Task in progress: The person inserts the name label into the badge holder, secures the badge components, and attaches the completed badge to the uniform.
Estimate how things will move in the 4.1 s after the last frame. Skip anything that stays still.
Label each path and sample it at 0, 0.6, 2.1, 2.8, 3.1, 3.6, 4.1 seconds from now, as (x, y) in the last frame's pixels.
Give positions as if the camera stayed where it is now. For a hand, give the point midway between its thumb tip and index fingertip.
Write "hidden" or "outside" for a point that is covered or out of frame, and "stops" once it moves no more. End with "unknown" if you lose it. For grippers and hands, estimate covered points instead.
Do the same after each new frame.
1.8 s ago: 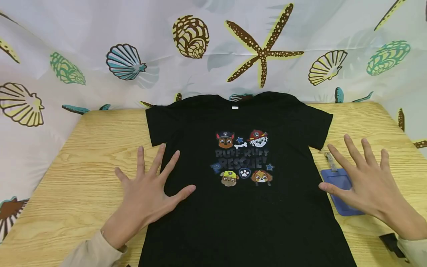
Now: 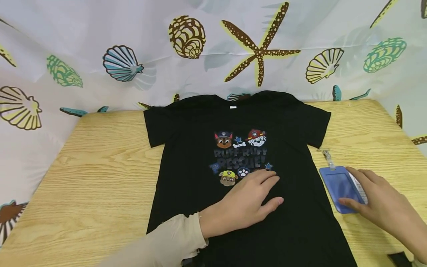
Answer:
blue plastic badge holder: (342, 189) (343, 189) (350, 193) (348, 191) (347, 190) (344, 189) (344, 182)
metal badge clip with clear strap: (328, 158) (328, 158) (328, 158) (328, 157) (327, 156) (330, 162) (328, 149)
left hand: (262, 182) (279, 171) (317, 179) (312, 179) (311, 172) (306, 162) (305, 158)
right hand: (317, 180) (319, 185) (320, 188) (324, 190) (326, 190) stops

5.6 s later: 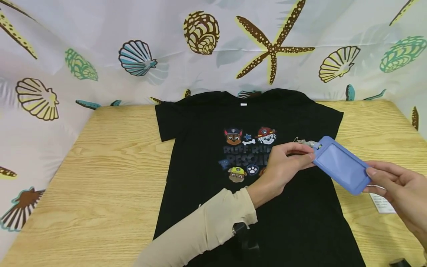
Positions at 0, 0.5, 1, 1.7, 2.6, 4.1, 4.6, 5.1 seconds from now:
blue plastic badge holder: (341, 165) (323, 176) (311, 179) (308, 178) (299, 180) (287, 181) (286, 183) (285, 187)
metal badge clip with clear strap: (308, 143) (286, 161) (272, 167) (266, 169) (266, 174) (275, 171) (276, 176) (275, 179)
left hand: (294, 153) (273, 170) (260, 179) (238, 162) (247, 172) (258, 167) (262, 174) (265, 180)
right hand: (340, 164) (321, 168) (309, 168) (305, 165) (293, 166) (272, 175) (272, 177) (270, 180)

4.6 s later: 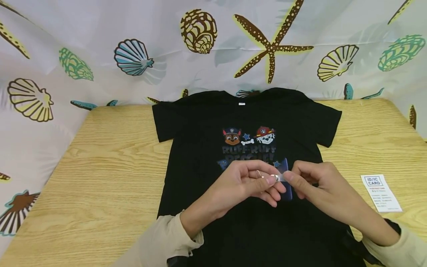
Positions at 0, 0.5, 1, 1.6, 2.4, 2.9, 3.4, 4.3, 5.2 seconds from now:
blue plastic badge holder: (286, 184) (284, 188) (283, 191) (284, 194) (283, 196) (283, 198) (284, 196) (287, 191) (280, 202)
metal badge clip with clear strap: (275, 177) (274, 180) (277, 183) (279, 186) (278, 189) (278, 190) (278, 188) (278, 182) (273, 183)
left hand: (261, 175) (264, 181) (263, 182) (265, 184) (263, 188) (263, 189) (263, 186) (260, 181) (248, 181)
right hand: (272, 178) (269, 181) (271, 185) (271, 188) (269, 189) (271, 189) (272, 187) (280, 182) (275, 183)

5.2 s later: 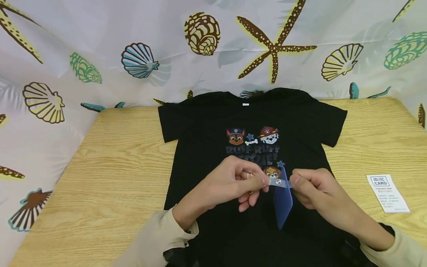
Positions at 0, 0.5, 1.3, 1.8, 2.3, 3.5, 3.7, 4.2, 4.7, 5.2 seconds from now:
blue plastic badge holder: (282, 200) (285, 188) (277, 184) (275, 182) (275, 181) (278, 183) (278, 181) (281, 178) (283, 177) (280, 182)
metal badge clip with clear strap: (275, 182) (275, 177) (272, 173) (271, 172) (271, 173) (272, 172) (273, 171) (271, 169) (272, 167) (273, 170)
left hand: (250, 180) (250, 177) (250, 171) unknown
right hand: (277, 182) (278, 180) (274, 176) (270, 170) (271, 167) (258, 171) (258, 170) (258, 170) (259, 169) (255, 171)

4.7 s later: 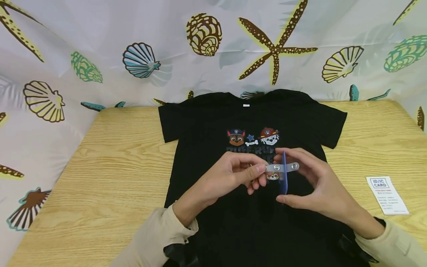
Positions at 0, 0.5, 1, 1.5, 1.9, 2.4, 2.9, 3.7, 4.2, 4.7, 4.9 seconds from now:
blue plastic badge holder: (284, 178) (281, 183) (284, 181) (288, 177) (290, 176) (293, 174) (295, 170) (302, 164) stops
metal badge clip with clear strap: (273, 168) (274, 171) (275, 170) (274, 165) (274, 165) (272, 163) (270, 160) (277, 156) (280, 161) (281, 165) (281, 166)
left hand: (251, 167) (252, 169) (252, 168) (250, 163) (250, 161) (247, 160) (245, 158) (253, 154) (257, 159) (260, 163) (260, 164)
right hand: (260, 169) (256, 172) (259, 171) (262, 169) (264, 167) (266, 166) (268, 164) (274, 158) stops

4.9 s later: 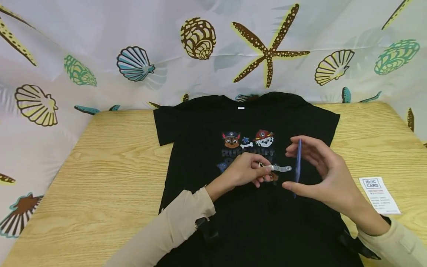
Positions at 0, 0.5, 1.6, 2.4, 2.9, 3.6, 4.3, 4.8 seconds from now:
blue plastic badge holder: (298, 165) (295, 168) hidden (294, 171) (292, 170) (283, 163) (268, 164) (267, 170)
left hand: (255, 166) (253, 164) (252, 166) (256, 171) (263, 177) (241, 157) (230, 153) (227, 159)

